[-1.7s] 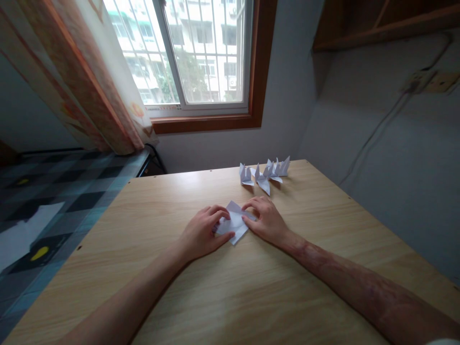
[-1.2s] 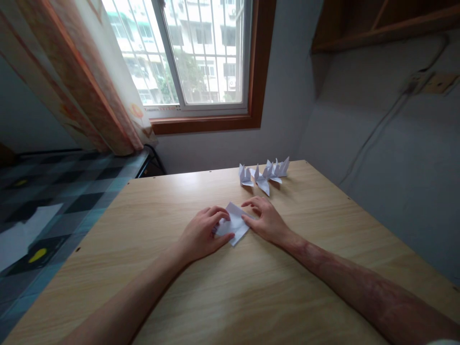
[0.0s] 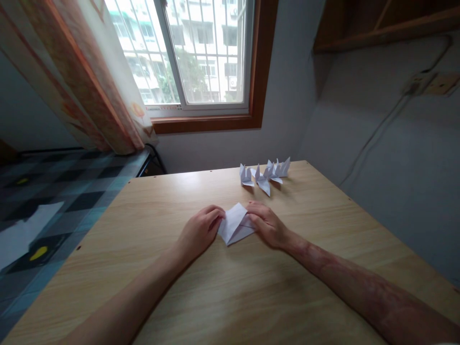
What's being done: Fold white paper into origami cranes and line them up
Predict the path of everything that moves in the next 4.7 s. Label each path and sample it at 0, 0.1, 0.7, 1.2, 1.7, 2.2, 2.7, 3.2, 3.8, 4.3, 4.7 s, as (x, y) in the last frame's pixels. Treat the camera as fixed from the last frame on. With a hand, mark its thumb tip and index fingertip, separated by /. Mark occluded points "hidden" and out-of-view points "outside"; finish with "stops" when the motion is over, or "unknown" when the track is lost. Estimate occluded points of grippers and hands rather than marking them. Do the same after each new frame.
partly folded white origami paper: (234, 224) (234, 224) (233, 222) (232, 220) (228, 215) (228, 216) (229, 218) (225, 221) (230, 219) stops
left hand: (220, 219)/(226, 222) (220, 219)/(225, 221) (223, 221)/(227, 223) (231, 232)/(228, 229) (232, 226)/(231, 224) (230, 222)/(230, 223) (222, 220)/(220, 212) (210, 213)/(219, 215) (223, 219)/(227, 220) (229, 225)/(231, 229) (228, 223)/(230, 225)
right hand: (248, 216)/(241, 225) (246, 225)/(237, 231) (235, 236)/(228, 220) (237, 237)/(225, 212) (234, 235)/(226, 225) (240, 225)/(230, 215) (241, 227)/(233, 203) (237, 230)/(228, 223) (244, 223)/(231, 219) (237, 225)/(235, 226) (239, 224)/(237, 226)

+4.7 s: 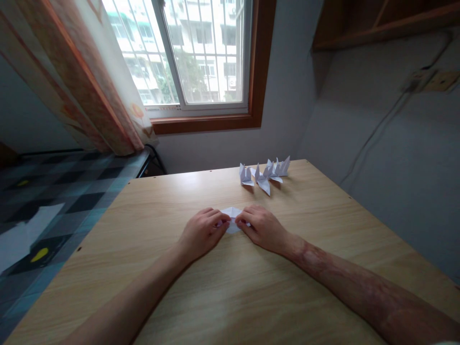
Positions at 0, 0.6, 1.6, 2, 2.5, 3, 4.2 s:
left hand: (228, 223)/(230, 225) (227, 223)/(232, 225) (229, 225)/(233, 225) (229, 226)/(235, 226) (233, 236)/(237, 229) (226, 227)/(235, 223) (227, 223)/(231, 219)
right hand: (239, 223)/(237, 226) (239, 223)/(232, 223) (239, 225)/(233, 220) (238, 227)/(234, 223) (240, 232)/(237, 229) (248, 227)/(237, 222) (244, 216)/(244, 214)

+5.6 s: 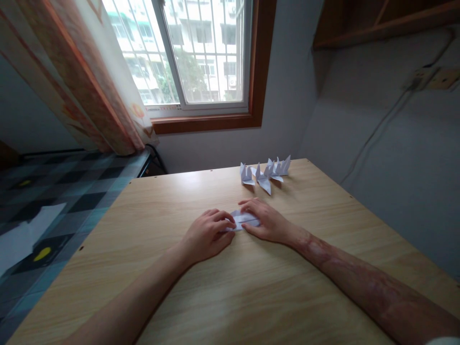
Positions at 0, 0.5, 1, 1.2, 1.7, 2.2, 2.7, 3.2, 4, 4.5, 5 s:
right hand: (244, 225)/(240, 216) (244, 226)/(235, 220) (243, 231)/(238, 226) (242, 228)/(237, 227) (242, 228)/(239, 227) (243, 231)/(240, 228) (242, 220)/(241, 222) (244, 223)/(245, 225) (243, 224)/(239, 225) (240, 228)/(239, 228) (242, 225)/(233, 223)

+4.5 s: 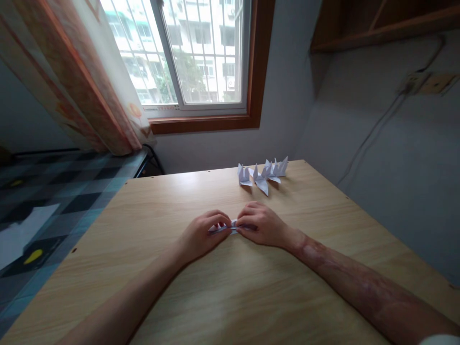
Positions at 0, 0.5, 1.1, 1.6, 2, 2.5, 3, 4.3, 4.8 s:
partly folded white origami paper: (234, 227) (233, 228) (228, 215) (232, 220) (232, 221) (233, 220) (233, 220) stops
left hand: (230, 229)/(231, 230) (229, 226)/(230, 227) (222, 217)/(219, 204) (231, 218)/(222, 217) (233, 221)/(229, 221) (233, 221)/(231, 223) (232, 220)/(229, 218) (233, 221)/(235, 211) (232, 219)/(224, 216)
right hand: (237, 230)/(236, 229) (239, 226)/(230, 225) (238, 216)/(240, 219) (231, 225)/(233, 221) (230, 225)/(233, 223) (229, 225)/(234, 219) (232, 221)/(236, 203) (234, 217)/(239, 219) (236, 215)/(241, 211)

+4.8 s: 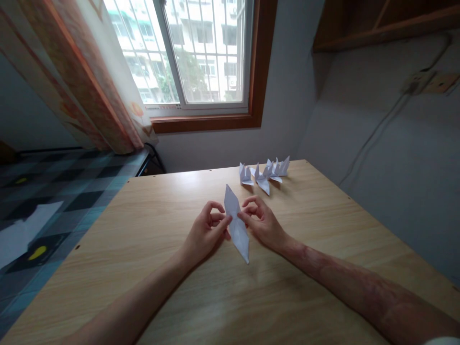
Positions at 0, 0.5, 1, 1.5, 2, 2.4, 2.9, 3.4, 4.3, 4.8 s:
left hand: (234, 218)/(226, 215) (235, 220)/(234, 210) (231, 217)/(235, 210) (234, 218)/(235, 219) (235, 220)/(233, 219) (231, 215)/(229, 214) (237, 224)/(237, 223) (234, 219)/(234, 223) (233, 221)/(233, 218) (234, 219)/(231, 212)
right hand: (237, 214)/(242, 210) (236, 219)/(233, 207) (237, 217)/(234, 209) (236, 218)/(235, 212) (234, 219)/(238, 223) (235, 220)/(242, 223) (231, 231)/(241, 231) (233, 233)/(237, 233) (234, 222)/(235, 213) (235, 220)/(238, 211)

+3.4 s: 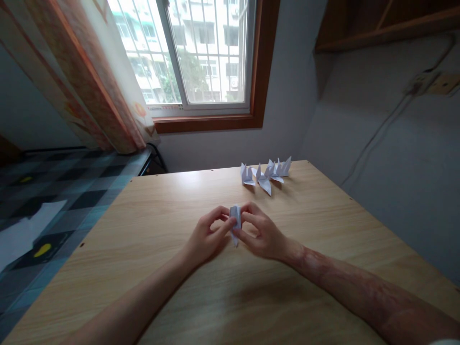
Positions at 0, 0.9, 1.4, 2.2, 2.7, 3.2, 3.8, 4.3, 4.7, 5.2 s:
partly folded white origami paper: (235, 221) (237, 218) (237, 223) (238, 226) (239, 226) (237, 224) (240, 206) (239, 215) stops
left hand: (235, 219)/(236, 222) (235, 220)/(234, 218) (236, 218)/(233, 211) (235, 216)/(235, 213) (237, 221)/(235, 219) (231, 214)/(230, 213) (235, 218)/(235, 219) (238, 221)/(238, 224) stops
right hand: (235, 232)/(238, 232) (236, 222)/(237, 212) (237, 220)/(240, 210) (235, 222)/(237, 218) (239, 217)/(240, 212) (243, 218)/(233, 215) (241, 212)/(243, 220) (244, 211)/(249, 190) (245, 211)/(250, 191) (250, 204)/(250, 198)

